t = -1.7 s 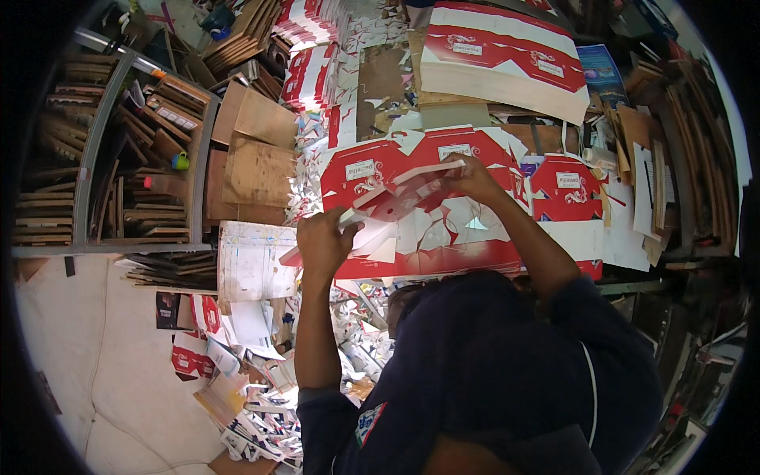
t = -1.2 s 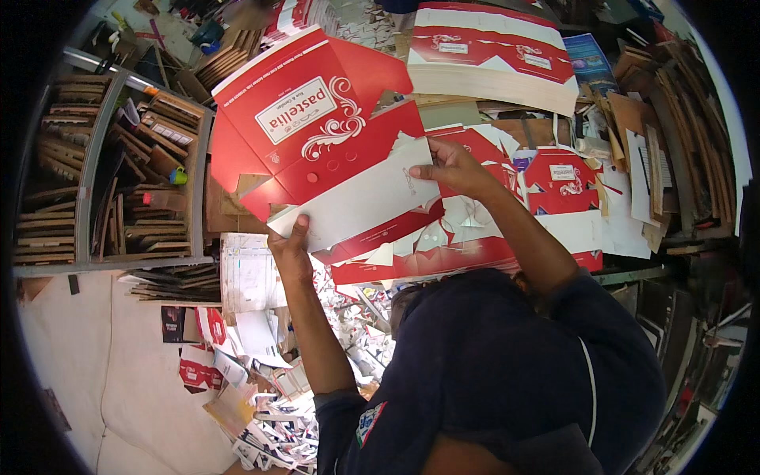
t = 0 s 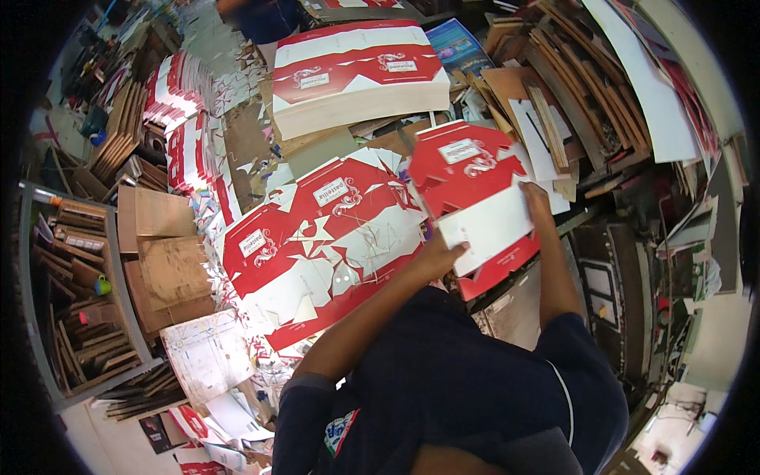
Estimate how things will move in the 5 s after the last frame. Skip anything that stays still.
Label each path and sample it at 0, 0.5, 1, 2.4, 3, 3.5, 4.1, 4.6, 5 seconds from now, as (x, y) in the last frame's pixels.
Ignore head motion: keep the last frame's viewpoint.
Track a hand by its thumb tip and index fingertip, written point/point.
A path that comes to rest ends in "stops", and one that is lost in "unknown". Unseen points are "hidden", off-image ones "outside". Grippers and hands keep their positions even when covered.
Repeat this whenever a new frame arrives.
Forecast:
stack of red and white carton blanks: (477, 204) (462, 201) (458, 192) (354, 217) (452, 177) (474, 202) (458, 192) (433, 173) (433, 173)
stack of red and white die-cut cartons: (279, 271) (279, 271) (279, 271) (279, 271) (279, 271) (279, 271) (279, 271) (275, 278) (262, 274)
left hand: (466, 245)/(463, 228) (449, 244)/(439, 238) (428, 226)/(418, 217) (299, 287)/(272, 278) (401, 163)/(384, 140) (388, 154)/(360, 124) (263, 314)/(240, 327) (274, 301)/(257, 305) (300, 292)/(267, 290)
right hand: (521, 181)/(517, 191) (499, 196)/(503, 199) (501, 200)/(508, 188) (401, 205)/(397, 173) (489, 220)/(485, 216) (493, 237)/(493, 240) (475, 210)/(487, 202) (391, 219)/(406, 190) (300, 214)/(296, 204)

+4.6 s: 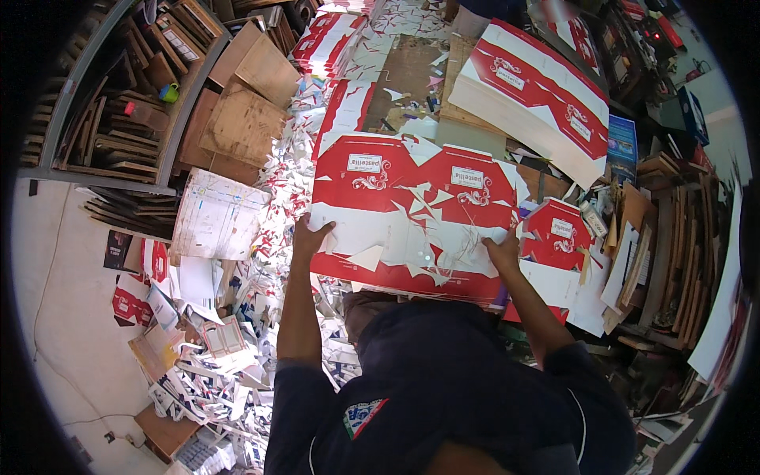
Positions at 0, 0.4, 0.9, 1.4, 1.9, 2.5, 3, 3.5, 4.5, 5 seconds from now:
stack of red and white die-cut cartons: (362, 211) (362, 200) (358, 186) (361, 186) (366, 165) (365, 188) (351, 208) (371, 207) (370, 204) (351, 208)
left hand: (332, 224)/(311, 215) (368, 238)/(341, 214) (389, 174)/(381, 157) (428, 160)/(412, 167) (429, 171)/(413, 177) (381, 165)/(366, 156) (385, 228)/(342, 206) (358, 224)/(310, 197) (356, 230)/(323, 200) (402, 244)/(366, 208)
right hand: (485, 238)/(511, 225) (423, 175)/(424, 163) (415, 164)/(429, 170) (427, 183)/(436, 184) (428, 169)/(435, 176) (420, 163)/(431, 174) (421, 165)/(427, 168) (500, 228)/(516, 219) (507, 230)/(513, 214) (508, 216)/(511, 209)

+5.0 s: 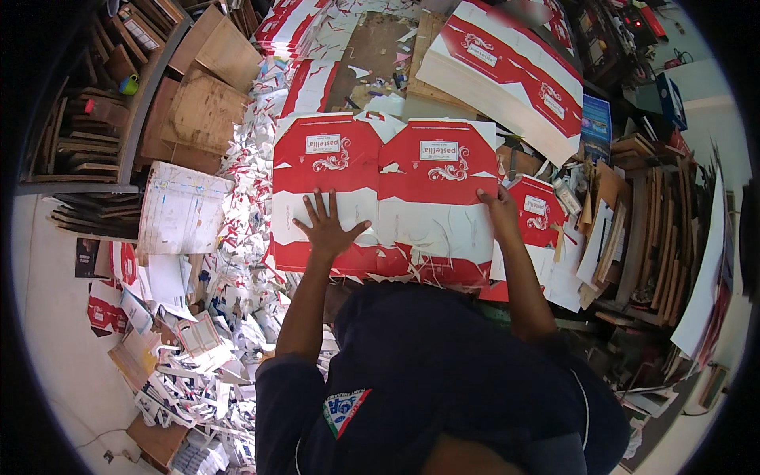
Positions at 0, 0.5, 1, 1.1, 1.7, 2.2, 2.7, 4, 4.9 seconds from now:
stack of red and white die-cut cartons: (437, 199) (433, 205) (345, 188) (327, 190) (428, 209) (412, 188) (431, 206) stops
left hand: (369, 226)/(330, 190) (363, 231)/(326, 194) (350, 228)/(320, 189) (348, 226)/(316, 188) (355, 201)/(324, 179) (357, 193)/(347, 171) (365, 179)/(353, 167) (362, 171)/(353, 150) (362, 172)/(350, 151)
right hand: (479, 192)/(482, 185) (483, 210)/(480, 203) (308, 215)/(340, 174) (282, 217)/(313, 178) (478, 187)/(471, 191) (461, 183)/(467, 178) (484, 163)/(481, 171) (483, 140)/(481, 143) (532, 155)/(527, 160)

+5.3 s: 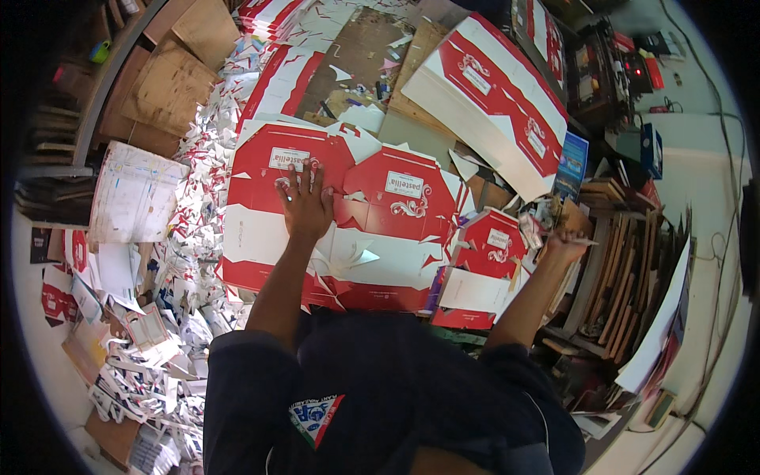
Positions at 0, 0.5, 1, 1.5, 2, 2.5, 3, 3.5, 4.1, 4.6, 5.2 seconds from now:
stack of red and white die-cut cartons: (392, 232) (392, 232) (392, 232) (391, 241) (393, 245) (393, 251) (398, 262) (401, 243) (394, 240) (386, 230) (400, 235)
stack of red and white die-cut cartons: (279, 208) (279, 208) (279, 208) (279, 208) (279, 208) (276, 212) (280, 224) (293, 210) (288, 205) stops
left hand: (327, 190)/(317, 166) (330, 187)/(320, 162) (330, 188)/(320, 162) (340, 206)/(337, 184) (335, 197)/(327, 173) (331, 190)/(326, 174) (361, 201)/(352, 208) (273, 183)/(248, 173) (251, 189)/(220, 179) (322, 251)/(303, 222) (326, 255)/(322, 220)
right hand: (583, 228)/(574, 228) (405, 135)/(408, 132) (375, 96)/(371, 86) (357, 175)/(370, 166) (353, 184)/(378, 182) (356, 188)/(382, 185) (373, 192)/(399, 200) (373, 162)/(385, 164) (401, 164)/(413, 148) (433, 254)/(439, 248) (443, 256)/(438, 252)

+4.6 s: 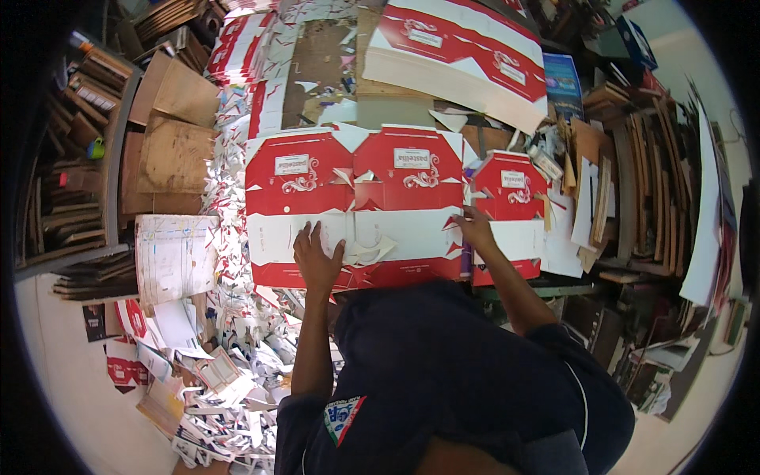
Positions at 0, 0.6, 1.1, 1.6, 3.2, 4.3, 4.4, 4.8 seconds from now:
stack of red and white die-cut cartons: (407, 208) (414, 206) (355, 218) (415, 204) (479, 154) (286, 234) (288, 234) (300, 242)
left hand: (342, 242)/(317, 221) (349, 245)/(334, 214) (336, 249)/(331, 227) (348, 214)/(332, 188) (280, 178)/(291, 161) (248, 268)/(236, 254) (252, 271)/(239, 258) (269, 297)/(256, 285)
right hand: (456, 215)/(462, 208) (456, 211)/(454, 209) (375, 255)/(377, 241) (455, 180)/(452, 181) (549, 236)/(575, 196) (327, 158)/(319, 165) (331, 152)/(321, 161) (398, 130)/(381, 139)

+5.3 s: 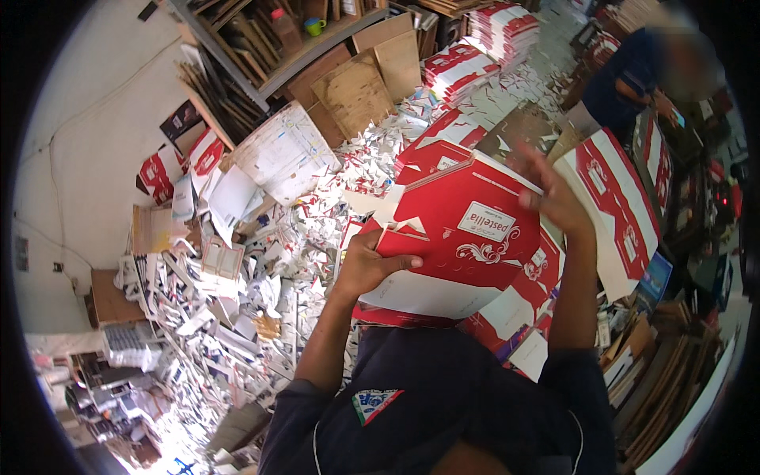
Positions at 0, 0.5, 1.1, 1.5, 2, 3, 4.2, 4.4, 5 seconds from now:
stack of red and white die-cut cartons: (449, 237) (474, 239) (472, 242) (476, 243) (473, 241) (465, 223) (461, 240) (461, 238) (482, 226)
left hand: (418, 262)/(413, 242) (413, 181)/(425, 180) (354, 152)/(340, 149) (455, 213)/(443, 202) (355, 162)/(354, 162) (440, 219)/(438, 197) (388, 188)/(388, 203) (364, 190)/(364, 202) (382, 218)/(337, 188)
right hand: (518, 195)/(519, 145) (539, 215)/(544, 208) (545, 220)/(549, 213) (540, 217)/(543, 212) (545, 218)/(547, 214) (520, 231)/(524, 225) (535, 232)/(534, 233) (540, 233)/(526, 239) (560, 244)/(554, 244)

